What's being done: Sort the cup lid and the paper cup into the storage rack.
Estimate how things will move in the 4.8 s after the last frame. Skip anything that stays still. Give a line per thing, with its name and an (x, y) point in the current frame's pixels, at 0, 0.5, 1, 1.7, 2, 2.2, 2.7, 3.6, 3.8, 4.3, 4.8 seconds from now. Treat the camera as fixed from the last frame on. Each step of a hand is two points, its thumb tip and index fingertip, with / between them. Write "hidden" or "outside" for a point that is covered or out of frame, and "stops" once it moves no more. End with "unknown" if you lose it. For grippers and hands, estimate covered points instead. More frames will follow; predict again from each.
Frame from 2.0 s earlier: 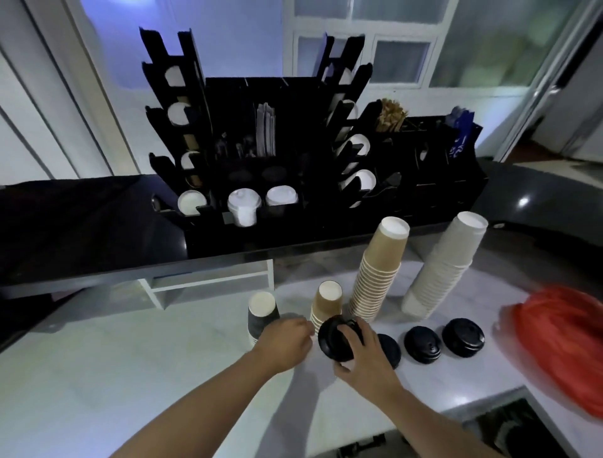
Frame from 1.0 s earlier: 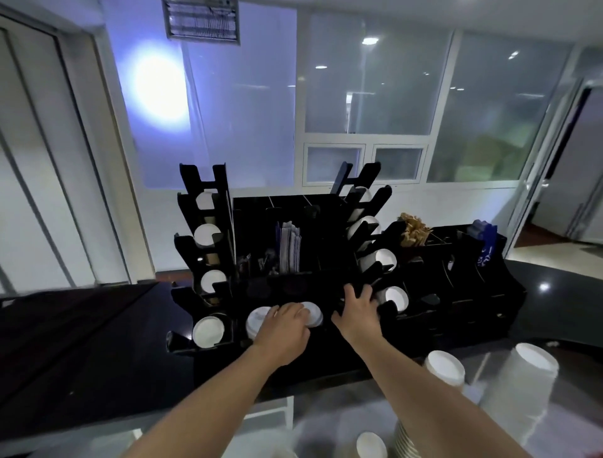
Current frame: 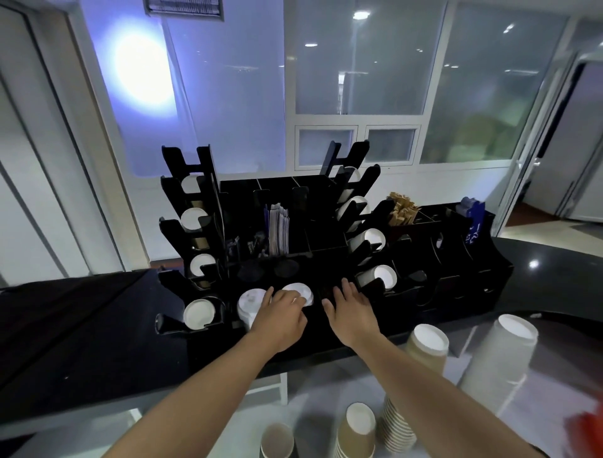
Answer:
stack of black cup lids: outside outside outside outside (477, 453) (504, 384) (497, 275) hidden hidden hidden (460, 307)
left hand: (301, 311)/(305, 299) (341, 411)/(361, 392) outside outside outside/(410, 444) (416, 421)/(419, 390) (447, 307)/(450, 290) (431, 278)/(430, 275) (433, 279)/(431, 277) (473, 294)/(472, 284) (512, 441)/(511, 431)
right hand: (327, 300)/(337, 287) (393, 400)/(387, 394) outside outside outside/(468, 428) (483, 411)/(493, 360) (477, 292)/(483, 253) (417, 298)/(407, 281) (424, 295)/(418, 288) (482, 265)/(468, 267) (506, 425)/(493, 412)

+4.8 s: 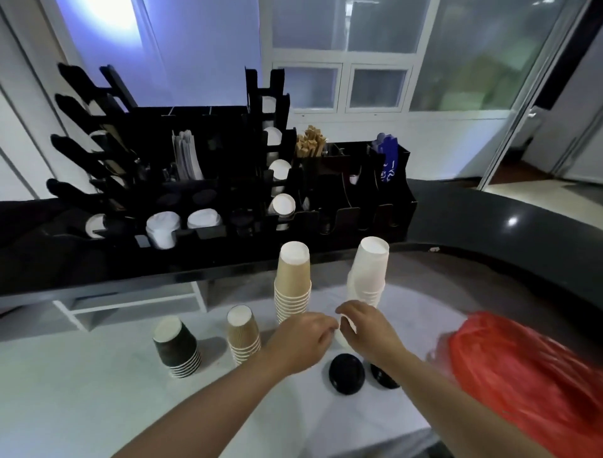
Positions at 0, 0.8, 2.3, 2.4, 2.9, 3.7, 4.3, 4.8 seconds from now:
stack of black cup lids: (347, 374) (340, 379) (374, 191) (371, 191) hidden hidden (372, 221) (372, 221)
stack of black cup lids: (383, 376) (383, 376) (383, 376) (383, 376) (383, 376) (383, 376) (385, 365) (389, 356)
left hand: (329, 327)/(338, 322) (298, 396)/(305, 389) (354, 204)/(351, 207) (351, 208)/(349, 205) (348, 217)/(347, 211) (357, 242)/(362, 240) (359, 366)/(359, 362) (358, 366)/(358, 358)
right hand: (344, 321)/(339, 312) (333, 392)/(333, 365) (370, 208)/(366, 180) (366, 210)/(362, 186) (363, 224)/(360, 218) (404, 246)/(410, 253) (388, 377)/(388, 350) (388, 373)/(388, 342)

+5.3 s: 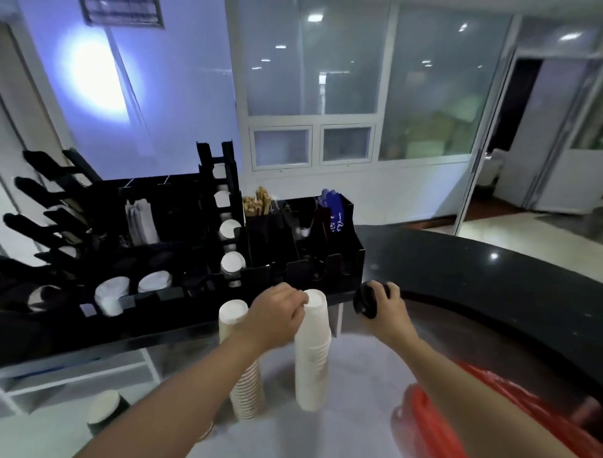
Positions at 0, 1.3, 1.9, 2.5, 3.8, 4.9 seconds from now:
stack of black cup lids: (367, 299) hidden hidden hidden (340, 261) hidden
short stack of white paper cups: (314, 317) (314, 317) (314, 317) (314, 317) (317, 305) (332, 272)
short stack of white printed paper cups: (313, 355) hidden hidden hidden (313, 350) (322, 326)
stack of white paper cups: (311, 399) hidden hidden hidden (308, 404) (310, 416)
left hand: (296, 306)/(302, 305) (305, 263)/(310, 259) (309, 267)/(313, 265) (310, 257)/(312, 258) (319, 363)/(304, 329) (343, 321)/(334, 318)
right hand: (360, 317)/(366, 290) (343, 264)/(341, 242) (344, 262)/(339, 247) (354, 243)/(344, 239) (306, 336)/(317, 308) (322, 287)/(322, 285)

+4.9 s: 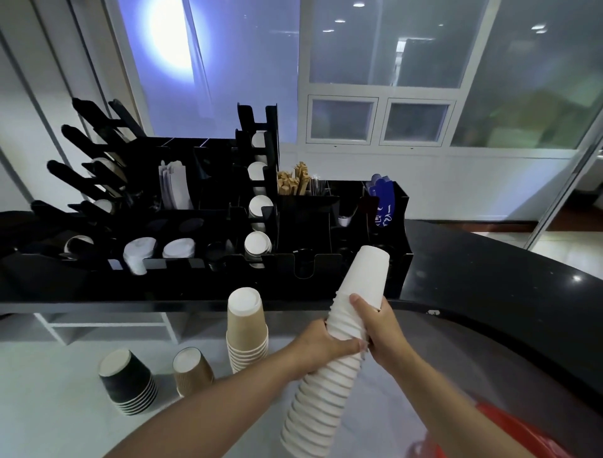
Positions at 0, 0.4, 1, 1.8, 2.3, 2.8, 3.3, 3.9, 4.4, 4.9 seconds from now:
short stack of white paper cups: (364, 281) (383, 273) (386, 277) (291, 169) (275, 103) (261, 105) (257, 127) stops
short stack of white printed paper cups: (341, 340) (347, 335) (339, 345) hidden hidden hidden hidden hidden (328, 335) (338, 336)
short stack of white printed paper cups: (323, 393) (320, 394) (332, 385) hidden hidden hidden hidden hidden (316, 367) (330, 375)
stack of white paper cups: (309, 435) (304, 425) (327, 404) hidden hidden hidden hidden hidden (307, 386) (323, 397)
left hand: (365, 344)/(356, 335) (361, 366)/(337, 329) (352, 383)/(332, 331) (294, 210)/(272, 168) (227, 141)/(232, 134) (229, 144)/(244, 123) (232, 144)/(242, 123) (243, 148)/(252, 145) (316, 271)/(299, 280) (323, 347)/(317, 331)
right hand: (347, 297)/(350, 291) (362, 284)/(377, 279) (371, 290)/(386, 276) (285, 153)/(297, 152) (264, 84)/(292, 79) (253, 104)/(274, 84) (259, 130)/(259, 133) (287, 135)/(279, 129) (345, 274)/(336, 267) (328, 348)/(331, 310)

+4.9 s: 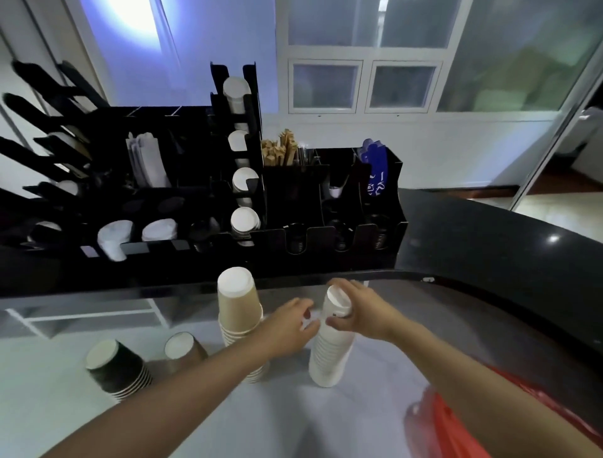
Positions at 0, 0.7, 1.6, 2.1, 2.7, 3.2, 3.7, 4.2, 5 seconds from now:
short stack of white printed paper cups: (336, 311) (351, 270) (378, 244) (346, 241) (264, 97) (228, 88) (227, 117) (230, 127) (237, 129)
short stack of white printed paper cups: (331, 350) (331, 336) (329, 310) (314, 334) hidden hidden hidden hidden (308, 338)
stack of white paper cups: (326, 374) (318, 379) (302, 363) (307, 373) hidden hidden hidden hidden (294, 368)
left hand: (321, 322)/(314, 307) (354, 327)/(347, 312) (341, 350)/(324, 308) (329, 365)/(313, 312) (236, 179)/(240, 167) (213, 162)/(218, 127) (212, 165)/(220, 130) (214, 163)/(220, 132) (262, 315)/(255, 317)
right hand: (326, 323)/(327, 284) (345, 271)/(350, 267) (371, 244)/(380, 233) (336, 246)/(356, 226) (252, 99)/(275, 82) (222, 101)/(246, 69) (225, 130)/(232, 97) (229, 135)/(227, 131) (295, 308)/(297, 280)

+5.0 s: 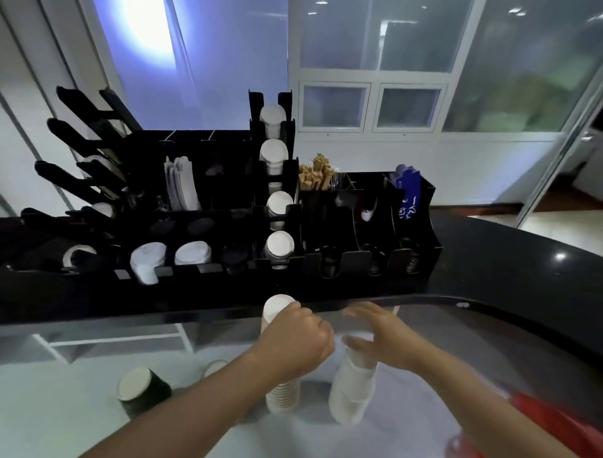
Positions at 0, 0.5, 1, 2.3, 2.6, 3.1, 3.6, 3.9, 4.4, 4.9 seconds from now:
short stack of white printed paper cups: (357, 371) (368, 364) (441, 338) (494, 325) (491, 328) (432, 252) (317, 141) (279, 169) (271, 189) (274, 193)
stack of white paper cups: (349, 405) (352, 410) (417, 414) (422, 385) (414, 389) (405, 405) hidden hidden hidden hidden
left hand: (308, 346)/(304, 349) (347, 396)/(341, 373) (434, 410)/(411, 378) (431, 418)/(407, 374) (419, 423)/(396, 380) (399, 356)/(388, 323) (267, 218)/(274, 198) (251, 230)/(260, 200) (248, 230)/(259, 202) (258, 228)/(264, 204)
right hand: (343, 339)/(340, 308) (360, 363)/(367, 329) (433, 339)/(420, 337) (481, 319)/(483, 316) (479, 329)/(483, 316) (416, 262)/(427, 233) (305, 153)/(325, 130) (270, 185)/(289, 151) (266, 199)/(273, 162) (286, 201)/(281, 192)

